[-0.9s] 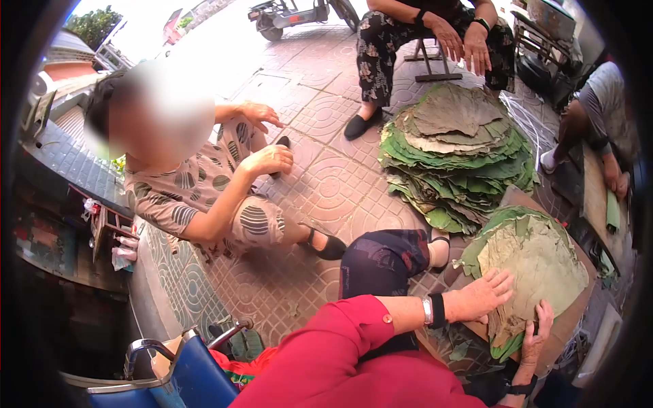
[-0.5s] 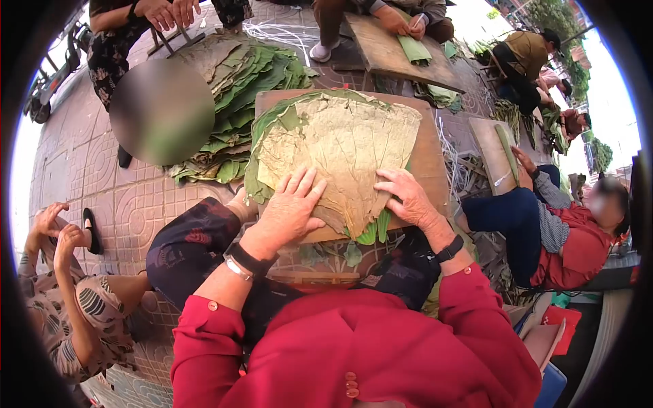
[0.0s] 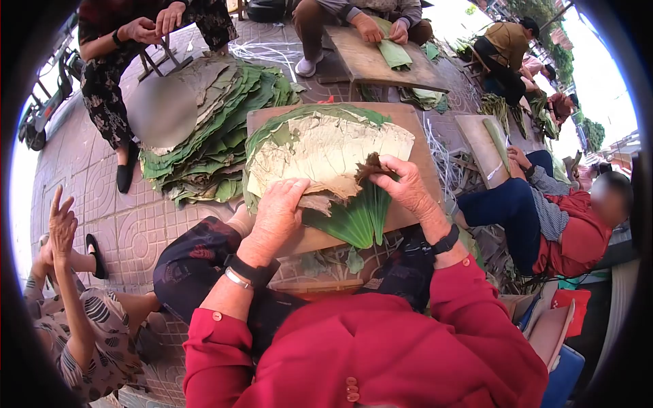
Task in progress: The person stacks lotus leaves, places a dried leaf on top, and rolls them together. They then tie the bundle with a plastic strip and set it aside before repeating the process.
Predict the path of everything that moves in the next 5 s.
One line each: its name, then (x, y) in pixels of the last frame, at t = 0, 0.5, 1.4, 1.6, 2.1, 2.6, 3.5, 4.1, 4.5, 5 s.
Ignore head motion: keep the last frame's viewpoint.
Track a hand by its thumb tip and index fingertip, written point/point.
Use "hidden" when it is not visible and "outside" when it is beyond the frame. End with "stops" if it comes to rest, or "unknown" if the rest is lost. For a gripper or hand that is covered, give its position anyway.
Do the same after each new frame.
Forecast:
dried tan lotus leaf: (332, 158) (327, 157) (360, 144) (438, 153) (457, 249) (445, 264) (451, 255) stops
left hand: (296, 208)/(307, 180) (288, 200)/(305, 178) (288, 183)/(277, 147) (310, 199)/(312, 165) (313, 215)/(322, 190) (313, 212)/(323, 190) (315, 221)/(318, 194) stops
right hand: (373, 180)/(372, 165) (360, 199)/(351, 177) (420, 154)/(415, 144) (488, 170)/(482, 159) (475, 273)/(473, 270) (464, 275)/(464, 279) (438, 282)/(434, 283) (460, 275)/(470, 275) (430, 224)/(439, 217) (434, 228)/(440, 223)

